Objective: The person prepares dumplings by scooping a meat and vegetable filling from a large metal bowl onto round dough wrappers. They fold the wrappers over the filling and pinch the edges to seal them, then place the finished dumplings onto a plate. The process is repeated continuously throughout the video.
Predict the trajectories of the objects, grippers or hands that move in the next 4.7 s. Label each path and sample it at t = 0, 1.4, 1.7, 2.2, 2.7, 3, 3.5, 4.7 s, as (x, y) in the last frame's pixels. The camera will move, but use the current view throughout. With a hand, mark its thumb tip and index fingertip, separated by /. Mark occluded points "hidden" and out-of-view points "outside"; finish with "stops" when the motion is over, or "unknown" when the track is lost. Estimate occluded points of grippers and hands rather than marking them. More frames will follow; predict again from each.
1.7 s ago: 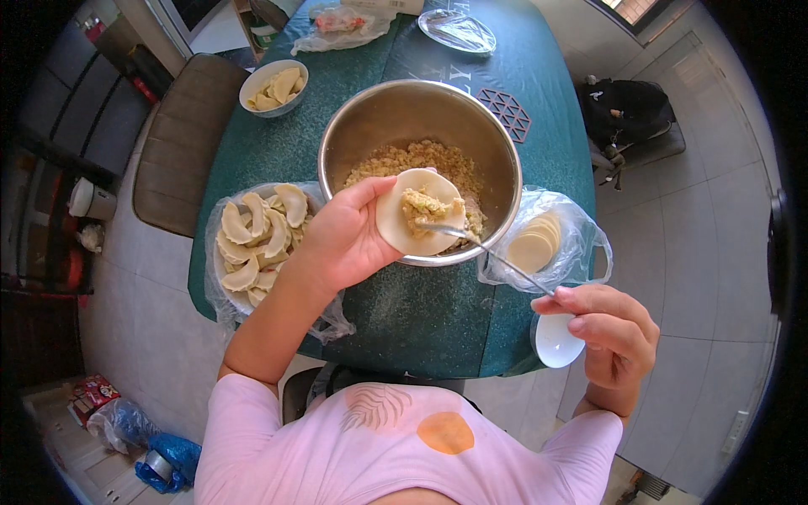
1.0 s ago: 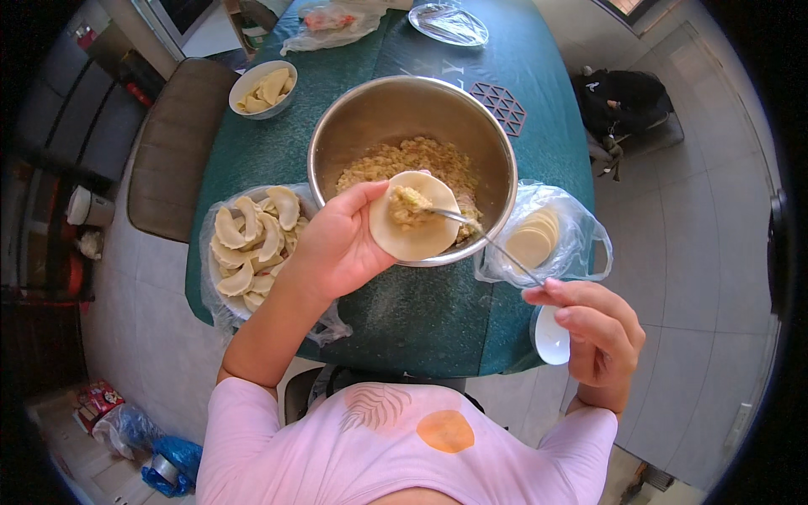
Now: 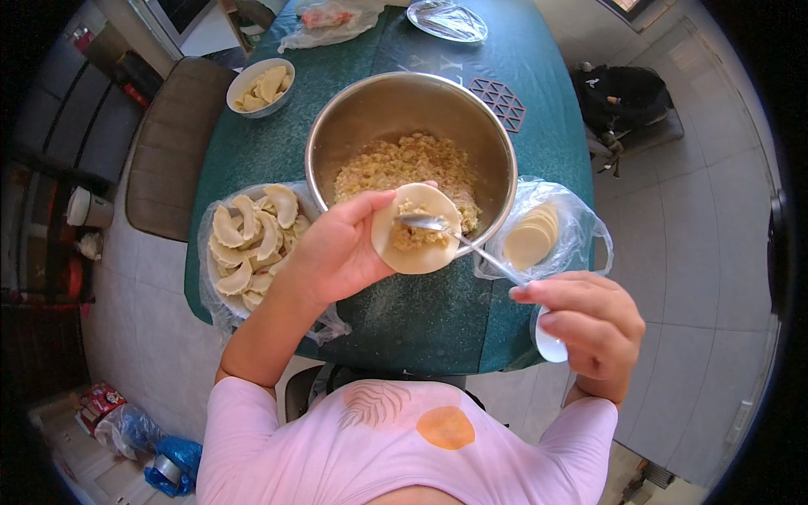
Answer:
metal spoon: (463, 241) (474, 154) (427, 202) (439, 209) (454, 244) stops
round dumpling wrapper: (415, 229) (346, 187) (382, 199) (379, 200) (402, 255) (485, 322) (555, 365) (552, 329)
left hand: (388, 192)/(432, 190) (303, 156)/(347, 149) (342, 161)/(386, 154) (340, 164)/(380, 159) (362, 275)/(408, 221) (453, 351)/(500, 298) (534, 381)/(570, 351) (532, 344)/(563, 306)
right hand: (553, 324)/(545, 311) (575, 151)/(556, 143) (503, 291)/(497, 270) (513, 308)/(513, 291) (533, 272)/(530, 247) (563, 325)/(554, 308) (598, 351)/(591, 343) (593, 339)/(588, 321)

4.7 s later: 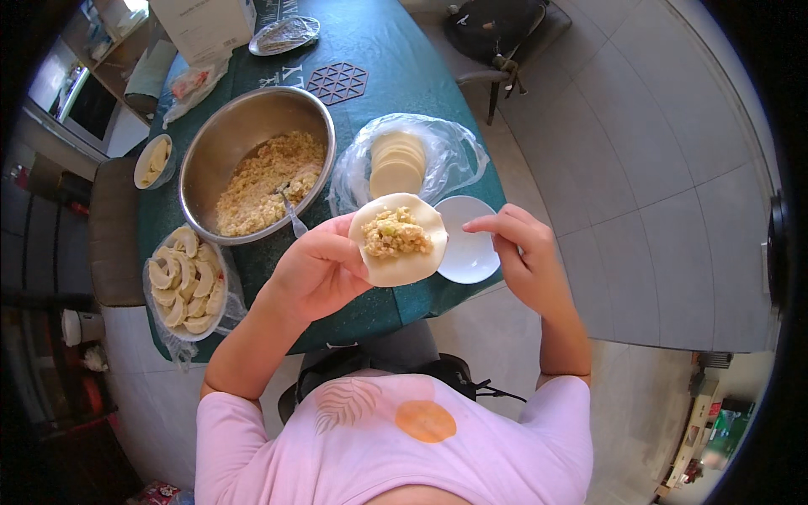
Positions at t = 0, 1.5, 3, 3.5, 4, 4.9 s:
round dumpling wrapper: (398, 240) (410, 298) (384, 277) (381, 279) stops
left hand: (370, 261)/(409, 214) (360, 192)/(441, 266) (406, 271)/(402, 260) (398, 271)/(401, 261) (394, 269)/(395, 261) (389, 273)/(394, 265)
right hand: (496, 239)/(466, 220) (468, 241)/(415, 253) (422, 280)/(425, 263) (423, 277)/(425, 264) (420, 290)/(421, 272) (420, 285)/(419, 266)

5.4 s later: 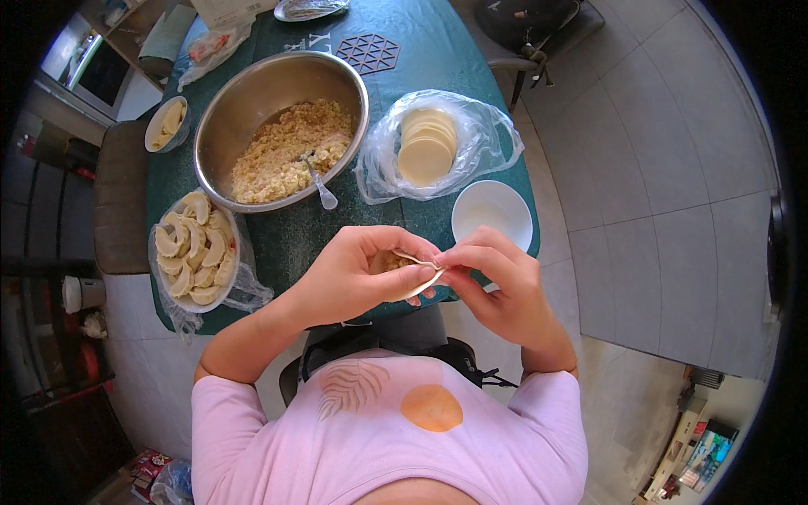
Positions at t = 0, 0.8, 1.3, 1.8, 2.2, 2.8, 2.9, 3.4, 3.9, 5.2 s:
round dumpling wrapper: (409, 270) (408, 271) (408, 269) (411, 270) (412, 270) (415, 270) (416, 268) (423, 262) (416, 266) (402, 271)
left hand: (429, 270)/(435, 258) (425, 272)/(430, 259) (419, 268)/(422, 254) (415, 271)/(418, 253) (414, 275)/(420, 261) (413, 271)/(412, 256) (411, 269)/(412, 256) (412, 278)/(411, 235) (408, 276)/(403, 239) (397, 276)/(394, 241)
right hand: (447, 274)/(450, 260) (449, 273)/(449, 259) (445, 281)/(444, 263) (446, 274)/(445, 259) (438, 282)/(438, 264) (436, 281)/(437, 261) (437, 281)/(436, 262) (438, 264)/(439, 245) (433, 263)/(433, 242) (418, 265)/(409, 246)

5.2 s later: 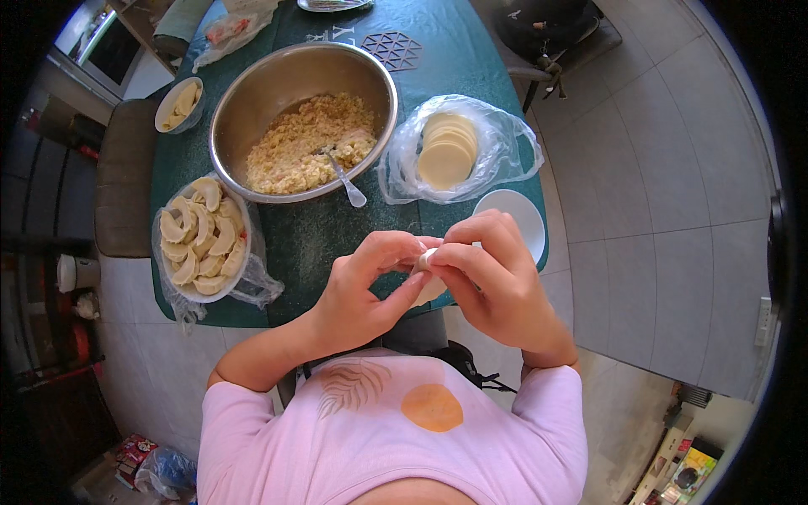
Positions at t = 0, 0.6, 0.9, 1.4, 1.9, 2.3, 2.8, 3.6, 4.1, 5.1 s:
round dumpling wrapper: (429, 274) (309, 275) (252, 287) (245, 314) (209, 264) (205, 259) stops
left hand: (419, 278)/(420, 243) (284, 250)/(296, 241) (232, 267)/(237, 259) (245, 317)/(238, 295) (221, 331)/(214, 316) (219, 331)/(213, 320) (234, 318)/(229, 305) (299, 298)/(300, 284) (444, 176)/(452, 172) (459, 172)/(455, 172)
right hand: (443, 269)/(439, 251) (368, 284)/(364, 264) (284, 304)/(281, 277) (249, 320)/(249, 297) (207, 253)/(217, 243) (206, 246)/(207, 229) (352, 243)/(351, 239) (455, 157)/(455, 154) (457, 167)/(456, 159) (464, 166)/(458, 161)

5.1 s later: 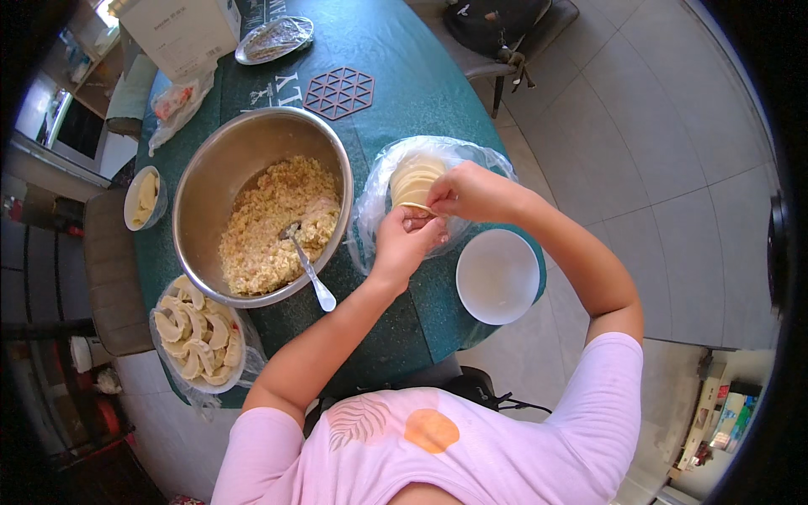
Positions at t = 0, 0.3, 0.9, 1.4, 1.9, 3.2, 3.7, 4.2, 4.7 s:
metal spoon: (307, 264) (307, 264) (307, 264) (307, 264) (307, 264) (268, 286) (294, 270) (309, 254) (330, 214)
round dumpling wrapper: (417, 212) (416, 209) (407, 236) (398, 274) (397, 305) (313, 358) (307, 360) (275, 345) (269, 342)
left hand: (437, 216)/(432, 214) (438, 214)/(435, 219) (404, 247)/(400, 248) (382, 284)/(381, 280) (392, 322)/(370, 291) (307, 352)/(316, 334) (301, 353)/(308, 344) (260, 336)/(274, 322) (239, 327)/(266, 304)
right hand: (441, 208)/(433, 203) (441, 210)/(434, 203) (440, 192)/(444, 189) (445, 191)/(446, 183) (424, 314)/(406, 305) (330, 312)/(298, 299) (352, 277)/(333, 269) (352, 224)/(340, 231) (385, 167)/(368, 181)

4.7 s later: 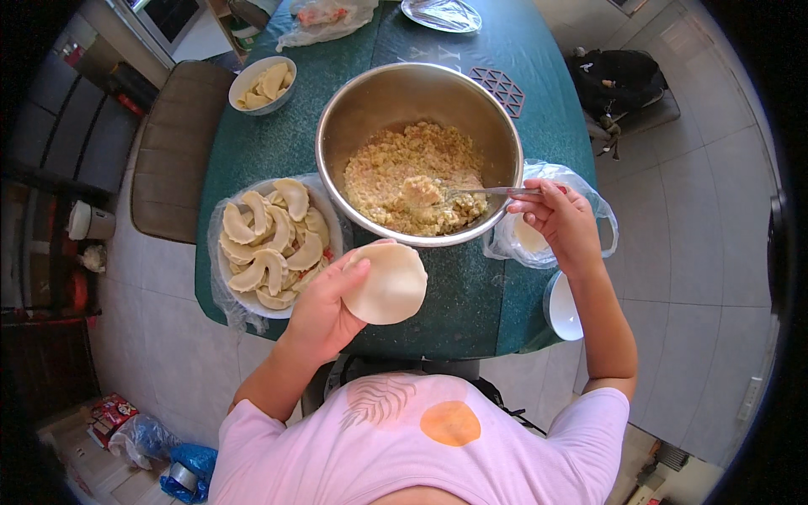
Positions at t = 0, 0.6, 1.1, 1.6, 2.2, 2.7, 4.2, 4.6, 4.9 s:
metal spoon: (477, 191) (492, 168) (470, 204) (460, 229) (474, 218) (466, 227) (486, 147) (436, 200) (440, 209)
round dumpling wrapper: (384, 283) (412, 190) (407, 193) (412, 200) (410, 199) (411, 197) (353, 189) (387, 192) (387, 192)
left hand: (363, 255)/(391, 244) (377, 171)/(402, 152) (372, 176)/(403, 157) (372, 181)/(406, 164) (374, 182)/(407, 164) (376, 181)/(407, 163) (327, 217)/(349, 166) (361, 222)/(382, 164) (363, 223)/(383, 164)
right hand: (547, 178)/(525, 181) (588, 166)/(559, 162) (538, 286)/(533, 267) (538, 304)/(533, 286) (545, 296)/(543, 276) (559, 284)/(538, 277) (561, 145)/(540, 146) (495, 283)/(499, 258) (495, 299)/(498, 277)

